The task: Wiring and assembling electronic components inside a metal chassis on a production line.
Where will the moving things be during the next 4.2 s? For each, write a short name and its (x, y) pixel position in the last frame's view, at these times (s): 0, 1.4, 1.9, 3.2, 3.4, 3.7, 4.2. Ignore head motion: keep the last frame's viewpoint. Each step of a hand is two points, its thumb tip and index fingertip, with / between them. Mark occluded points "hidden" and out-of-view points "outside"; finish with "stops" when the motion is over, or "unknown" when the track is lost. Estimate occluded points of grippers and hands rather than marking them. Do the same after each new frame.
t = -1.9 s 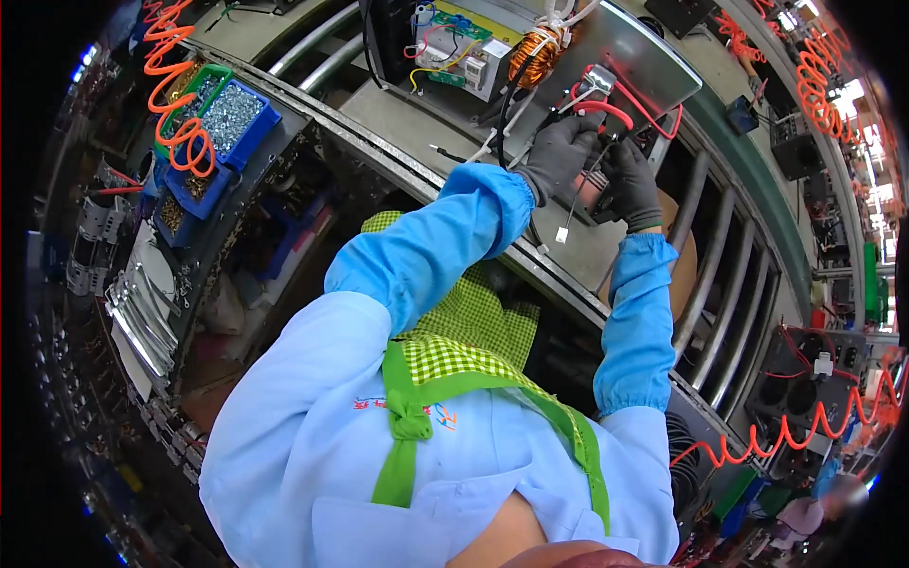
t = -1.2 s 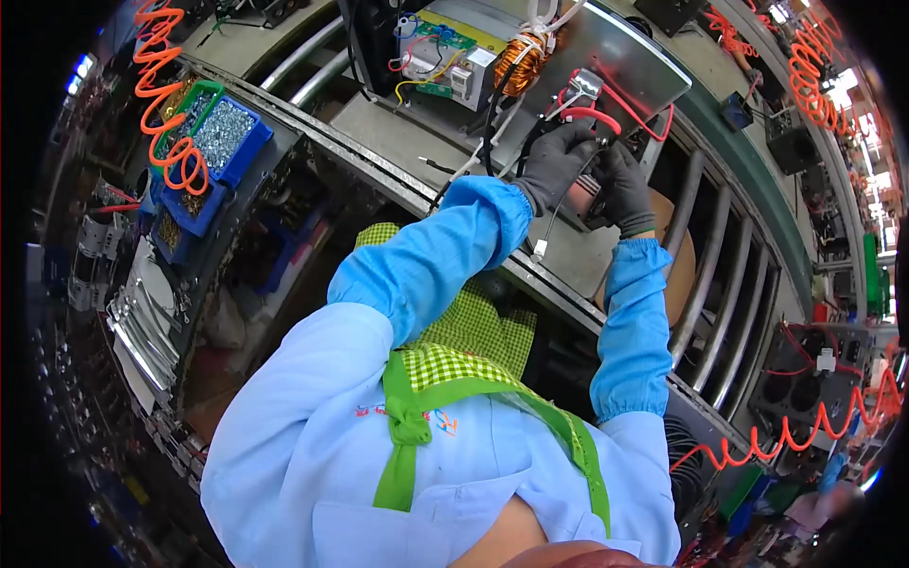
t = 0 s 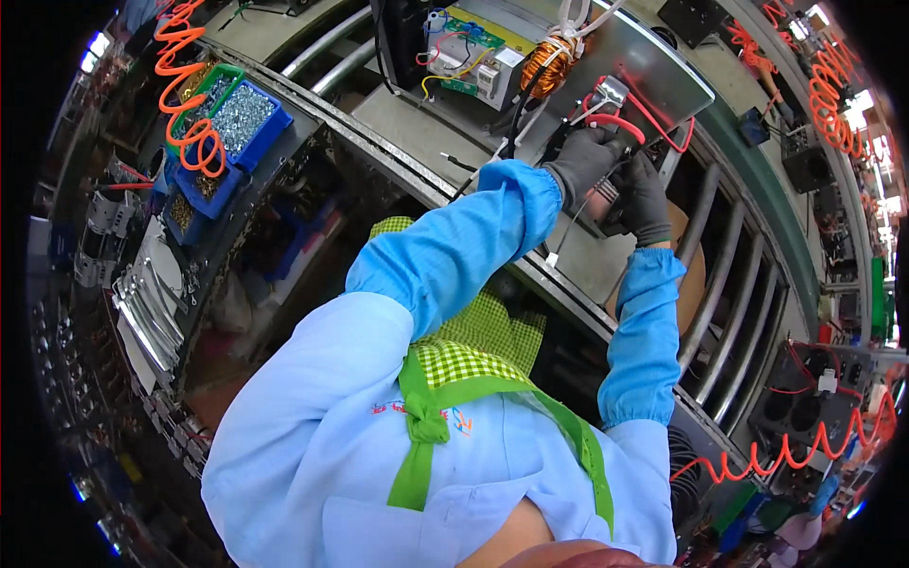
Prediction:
pneumatic screwdriver: hidden hidden hidden (630, 526) (630, 526) (630, 526) (644, 511)
thin black wire with white plug: (574, 219) (581, 223) (585, 232) (530, 179) (523, 167) (527, 171) (561, 211)
left hand: (626, 146)/(630, 144) (630, 145)/(630, 140) (632, 146)/(621, 139) (608, 135)/(615, 125) (613, 136)/(621, 126) (616, 139)/(623, 124) (617, 148)/(625, 138)
right hand: (635, 154)/(619, 146) (638, 158)/(636, 151) (639, 158)/(636, 153) (621, 145)/(613, 141) (629, 146)/(619, 141) (624, 161)/(625, 152) (660, 497)/(671, 501)

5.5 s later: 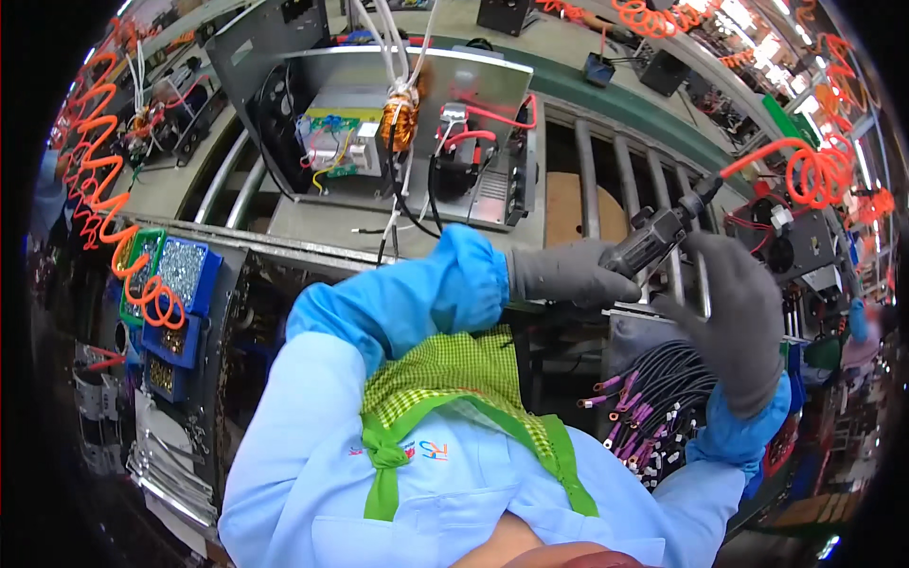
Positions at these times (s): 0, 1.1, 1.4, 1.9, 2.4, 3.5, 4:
pneumatic screwdriver: (653, 240) (596, 191) (590, 191) (590, 189) (586, 187) (576, 178) (571, 175)
left hand: (637, 301)/(628, 291) (471, 152)/(476, 145) (469, 149)/(469, 144) (470, 148)/(465, 144) (468, 148)/(464, 142) (472, 136)/(471, 130) (484, 224)/(485, 215)
right hand: (673, 287)/(694, 237) (616, 217)/(626, 197) (610, 214)/(619, 194) (609, 210)/(620, 194) (606, 209)/(615, 191) (594, 198)/(602, 177) (587, 195)/(594, 173)

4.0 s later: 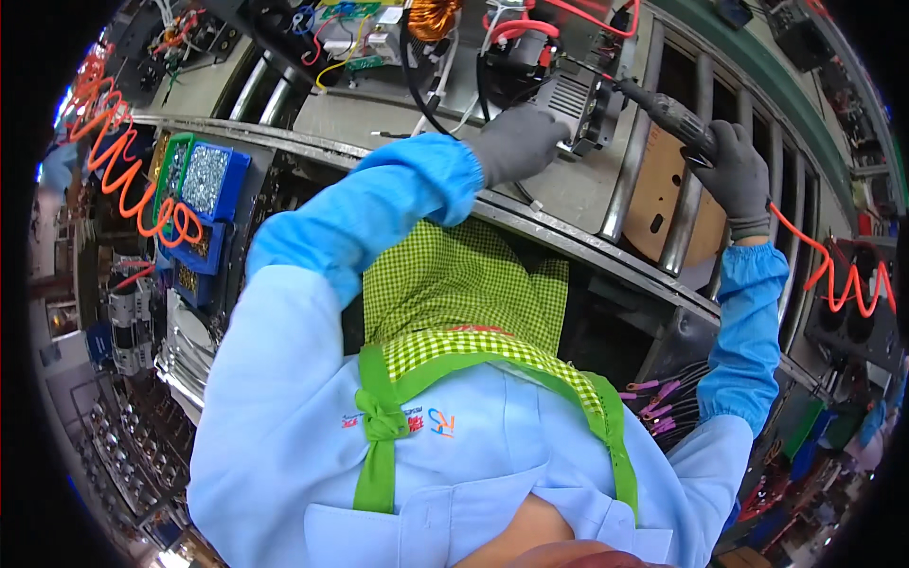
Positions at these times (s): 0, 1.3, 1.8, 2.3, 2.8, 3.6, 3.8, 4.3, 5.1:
thin black wire with white plug: hidden hidden hidden hidden (519, 129) (507, 109) (488, 97) (475, 87) (489, 85)
left hand: (556, 153)/(560, 140) (580, 141)/(584, 132) (591, 124)/(589, 110) (548, 119)/(548, 99) (549, 80)/(547, 63) (552, 60)/(558, 43) (554, 54)/(557, 41) (553, 54)/(560, 42) (567, 68)/(561, 41)

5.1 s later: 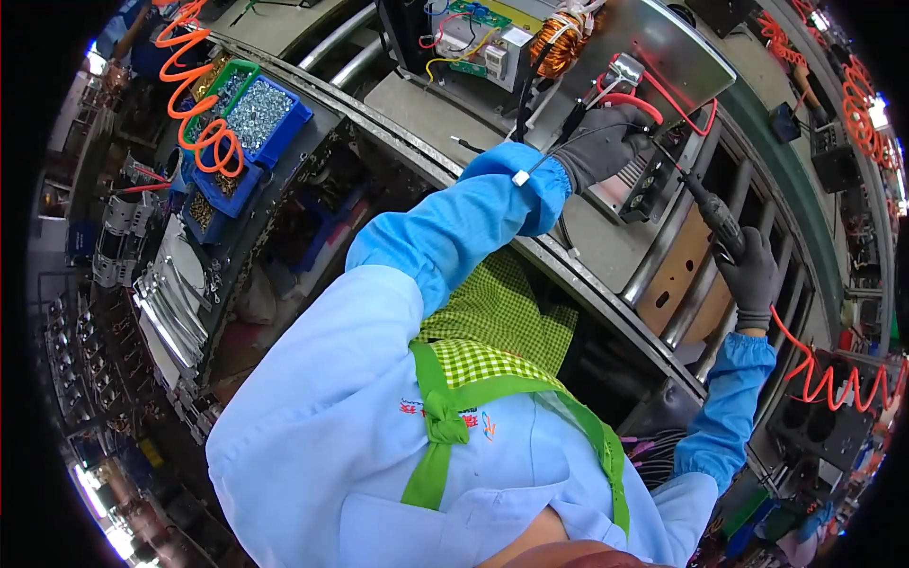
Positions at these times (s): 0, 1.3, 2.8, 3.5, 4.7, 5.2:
pneumatic screwdriver: (719, 217) (720, 212) (698, 124) stops
thick black cable with pink-sleeved ring terminal: hidden hidden hidden hidden (688, 496) (664, 501)
black sensor block with thin lead: hidden hidden hidden hidden (664, 310) (633, 257)
left hand: (649, 146)/(652, 122) (646, 172)/(644, 119) (643, 102)/(644, 89) (632, 62)/(645, 47) (640, 345)/(655, 323) (625, 291)/(644, 275)
right hand: (722, 248)/(743, 233) (721, 239)/(743, 226) (690, 197)/(697, 181) (644, 547)/(649, 545) (687, 503)/(687, 504) (693, 520)/(694, 513)

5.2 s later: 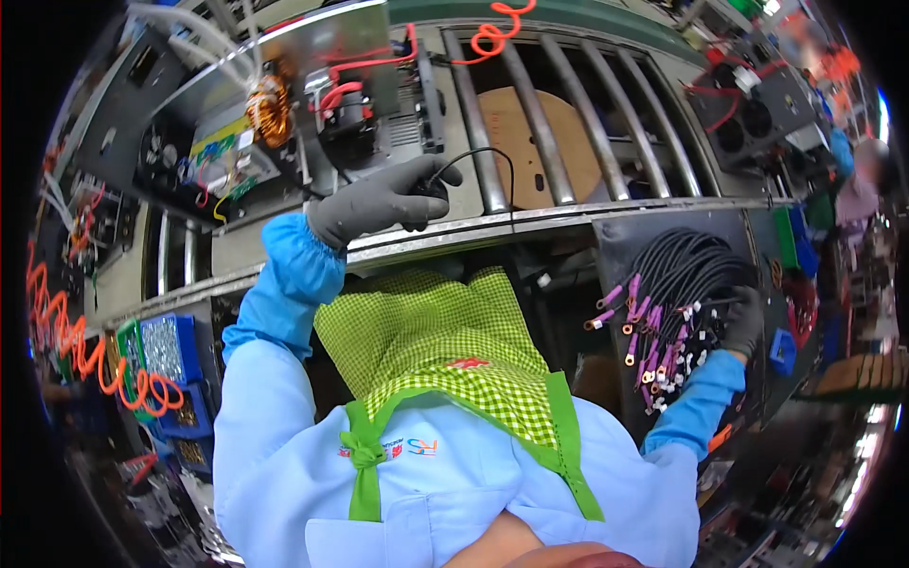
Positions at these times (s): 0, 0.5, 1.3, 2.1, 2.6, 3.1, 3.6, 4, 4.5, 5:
thick black cable with pink-sleeved ring terminal: (707, 301) (680, 176) (594, 201) (539, 122) (567, 65) (565, 95) (595, 90) (565, 97) (568, 119) (517, 100)
black sensor block with thin lead: (426, 186) (460, 180) (444, 226) (498, 103) (528, 57) (527, 76) (554, 77) (505, 74) (517, 98) (454, 84)
left hand: (442, 212)/(453, 187) (476, 207)/(474, 157) (468, 255)/(453, 194) (84, 404)/(75, 397) (153, 384)/(152, 392) (151, 389)/(151, 393) (130, 392)/(129, 400) (170, 317)/(163, 299) (441, 196)/(435, 180) (417, 140)/(417, 135)
right hand: (745, 286)/(739, 283) (802, 245)/(754, 204) (539, 159)/(531, 186) (497, 111)/(478, 94) (539, 66)/(523, 52) (538, 80)/(523, 60) (567, 78)/(550, 58) (512, 55)/(496, 41) (527, 79)/(510, 66) (453, 73)/(442, 69)

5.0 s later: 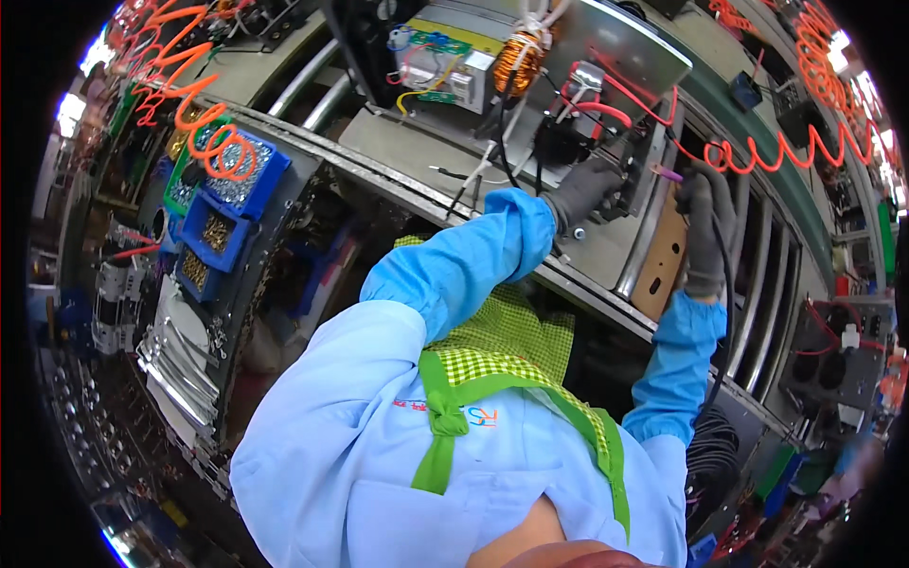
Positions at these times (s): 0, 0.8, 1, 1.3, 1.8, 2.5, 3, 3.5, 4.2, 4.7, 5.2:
thick black cable with pink-sleeved ring terminal: (723, 248) (698, 224) (696, 220) (695, 219) (700, 208) (683, 208) (681, 207) (680, 207) (693, 239) (653, 229) (645, 219)
black sensor block with thin lead: (693, 190) (653, 156) (648, 153) (645, 154) hidden hidden hidden hidden hidden hidden hidden
left hand: (616, 190)/(618, 185) (625, 152)/(623, 159) (615, 155)/(619, 163) (620, 156)/(627, 162) (630, 155)/(629, 164) (631, 165)/(630, 163) (630, 164)/(631, 162) (625, 157)/(625, 162) (614, 149)/(621, 153) (609, 154)/(621, 161) (602, 137)/(619, 141)
right hand: (701, 183)/(693, 169) (655, 150)/(654, 142) (650, 149)/(649, 141) (644, 149)/(643, 140) (641, 136)/(641, 134) (632, 134)/(640, 132) (638, 131)/(644, 126) (634, 131)/(640, 131) (615, 137)/(631, 128) (606, 136)/(628, 139) (614, 136)/(630, 134)

